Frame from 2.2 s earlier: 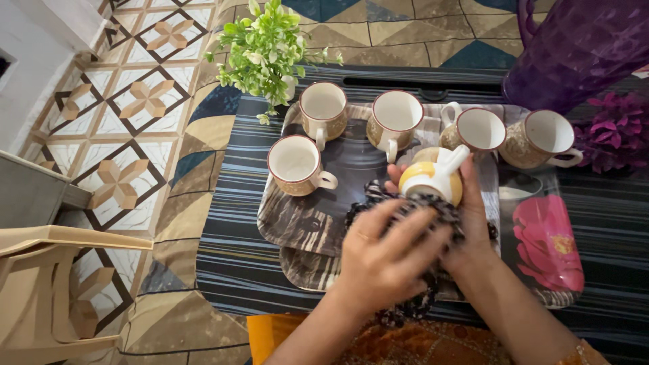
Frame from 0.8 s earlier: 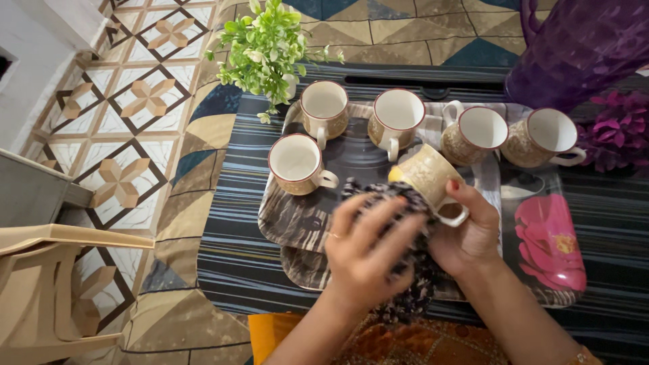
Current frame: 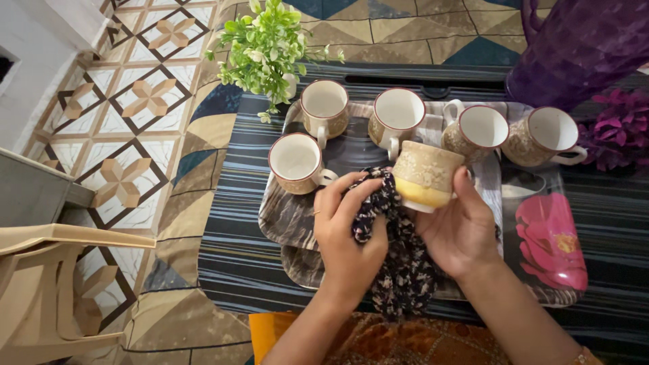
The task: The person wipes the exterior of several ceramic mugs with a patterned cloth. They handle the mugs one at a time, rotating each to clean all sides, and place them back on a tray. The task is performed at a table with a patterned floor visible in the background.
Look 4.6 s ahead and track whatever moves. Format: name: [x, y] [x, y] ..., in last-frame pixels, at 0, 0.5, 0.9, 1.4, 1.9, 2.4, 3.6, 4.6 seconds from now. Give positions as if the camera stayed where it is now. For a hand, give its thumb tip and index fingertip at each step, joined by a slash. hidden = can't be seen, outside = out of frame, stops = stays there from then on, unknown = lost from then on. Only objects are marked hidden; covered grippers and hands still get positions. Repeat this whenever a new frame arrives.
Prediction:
black floral cloth: [398, 248] [401, 249] [403, 250] [413, 246] [416, 246] [408, 254] [400, 250] [406, 249]
left hand: [378, 215]/[377, 177] [385, 226]/[385, 188] [394, 240]/[403, 206] [416, 252]/[428, 221] [413, 251]/[427, 216] [394, 233]/[403, 194] [385, 220]/[386, 182] [392, 222]/[393, 184]
right hand: [467, 168]/[431, 154] [473, 161]/[424, 149] [497, 176]/[422, 161] [475, 167]/[419, 166] [474, 166]/[421, 167] [463, 174]/[427, 160] [462, 177]/[428, 163] [480, 158]/[429, 154]

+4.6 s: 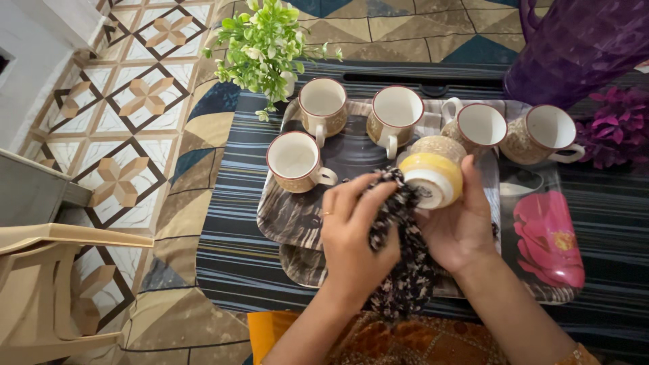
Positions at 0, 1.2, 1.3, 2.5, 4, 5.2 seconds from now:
right hand: [477, 157]/[427, 154] [454, 171]/[419, 157] [455, 171]/[419, 157] [459, 166]/[424, 158] [456, 168]/[419, 152] [451, 180]/[429, 152]

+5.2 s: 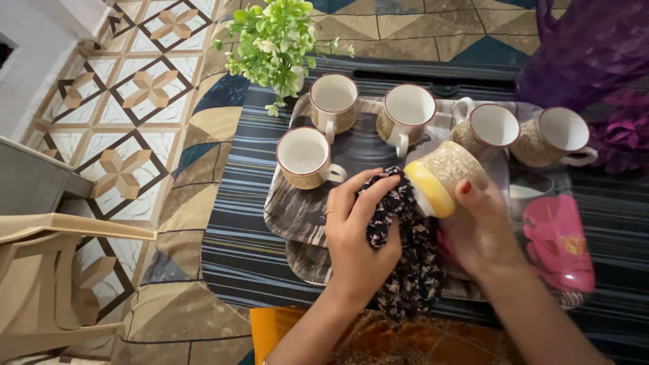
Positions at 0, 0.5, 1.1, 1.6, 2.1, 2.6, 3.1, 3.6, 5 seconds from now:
black floral cloth: [408, 246] [407, 249] [410, 249] [412, 249] [407, 269] [420, 267] [418, 262] [411, 264] [399, 282]
beige mug with yellow band: [444, 179] [439, 183] [434, 193] [431, 189] [433, 191] [447, 177] [445, 170] [441, 175] [429, 184]
left hand: [389, 216]/[392, 178] [389, 222]/[394, 183] [403, 229]/[414, 188] [401, 225]/[405, 183] [418, 221]/[399, 191] [416, 233]/[424, 200] [424, 210]/[423, 178] [416, 229]/[423, 187] [422, 232]/[424, 192]
right hand: [465, 180]/[440, 152] [419, 212]/[441, 154] [423, 225]/[422, 163] [420, 229]/[443, 145] [427, 224]/[437, 151] [443, 187]/[443, 137] [436, 164]/[452, 128] [436, 181]/[445, 130] [421, 200]/[413, 143]

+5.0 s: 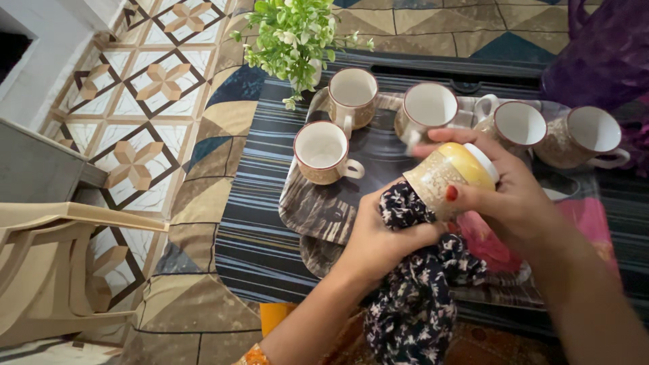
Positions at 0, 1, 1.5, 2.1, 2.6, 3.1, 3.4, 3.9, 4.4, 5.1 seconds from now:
black floral cloth: [416, 279] [420, 282] [422, 289] [406, 284] [417, 287] [419, 241] [416, 247] [415, 253] [424, 253] [421, 255]
beige mug with yellow band: [450, 179] [457, 187] [457, 197] [446, 189] [474, 189] [505, 162] [490, 170] [474, 173] [474, 164] [468, 166]
left hand: [442, 229]/[444, 188] [455, 243]/[453, 202] [460, 257]/[458, 212] [443, 240]/[446, 216] [423, 266]/[449, 207] [418, 245]/[418, 189] [417, 254]/[413, 202] [418, 251]/[408, 208] [425, 253]/[424, 203] [424, 245]/[428, 194]
right hand: [442, 195]/[434, 138] [475, 185]/[434, 153] [461, 173]/[440, 165] [439, 198]/[427, 154] [469, 177]/[453, 167] [547, 130]/[497, 122] [514, 150]/[469, 133] [494, 165]/[460, 144] [481, 168]/[453, 150] [467, 176]/[435, 162]

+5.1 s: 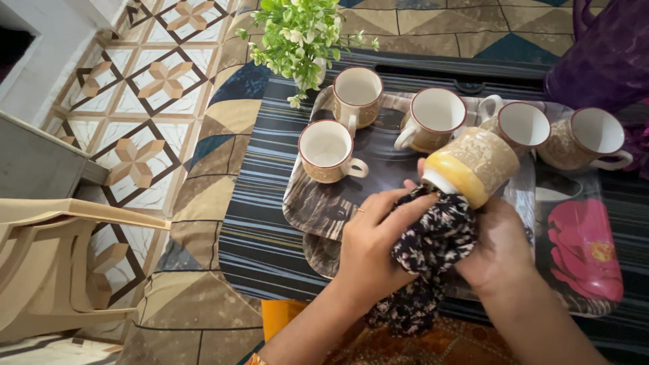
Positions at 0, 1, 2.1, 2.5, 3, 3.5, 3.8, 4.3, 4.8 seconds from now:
black floral cloth: [424, 255] [412, 253] [418, 258] [420, 261] [410, 252] [407, 253] [406, 253] [410, 251] [402, 246]
beige mug with yellow band: [471, 167] [465, 177] [457, 175] [455, 174] [450, 167] [441, 159] [440, 159] [415, 164] [408, 160]
left hand: [427, 246]/[431, 195] [410, 230]/[410, 179] [425, 247]/[421, 207] [429, 250]/[433, 217] [412, 231]/[405, 193] [411, 233]/[406, 191] [411, 234]/[406, 192] [417, 243]/[415, 198] [402, 231]/[396, 187]
right hand: [469, 177]/[438, 163] [458, 193]/[456, 169] [453, 195]/[457, 163] [457, 192]/[460, 166] [453, 193]/[457, 156] [461, 179]/[453, 169] [459, 179]/[454, 173] [447, 209]/[435, 171] [431, 237]/[420, 165]

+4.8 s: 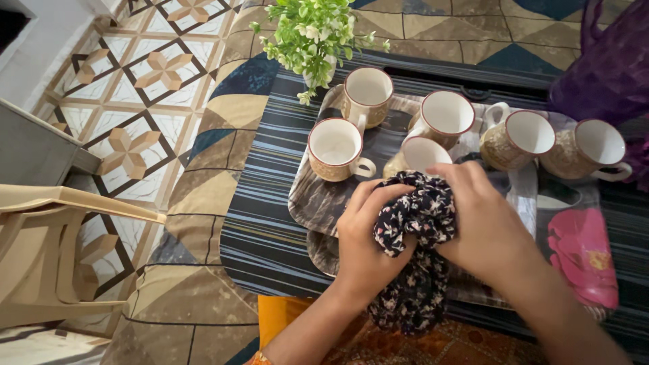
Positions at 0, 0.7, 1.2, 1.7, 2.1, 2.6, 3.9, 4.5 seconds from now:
black floral cloth: [416, 245] [418, 248] [429, 248] [478, 235] [494, 238] [506, 230] [456, 305] [456, 305]
beige mug with yellow band: [418, 162] [393, 162] [393, 162] [393, 162] [393, 162] [393, 162] [470, 149] [616, 188]
beige patterned mug with red rim: [519, 140] [519, 140] [516, 139] [495, 166] [494, 174] [507, 171] stops
left hand: [410, 231]/[408, 188] [416, 239]/[413, 193] [422, 243]/[421, 196] [470, 240]/[478, 186] [483, 232]/[501, 178] [470, 278]/[504, 193] [463, 201]/[474, 141] [619, 218]/[605, 205]
right hand: [437, 239]/[429, 168] [484, 163]/[513, 120] [499, 160]/[512, 119] [474, 181]/[512, 121] [480, 191]/[499, 145] [536, 218]/[523, 141] [444, 185]/[470, 169] [614, 206]/[623, 215]

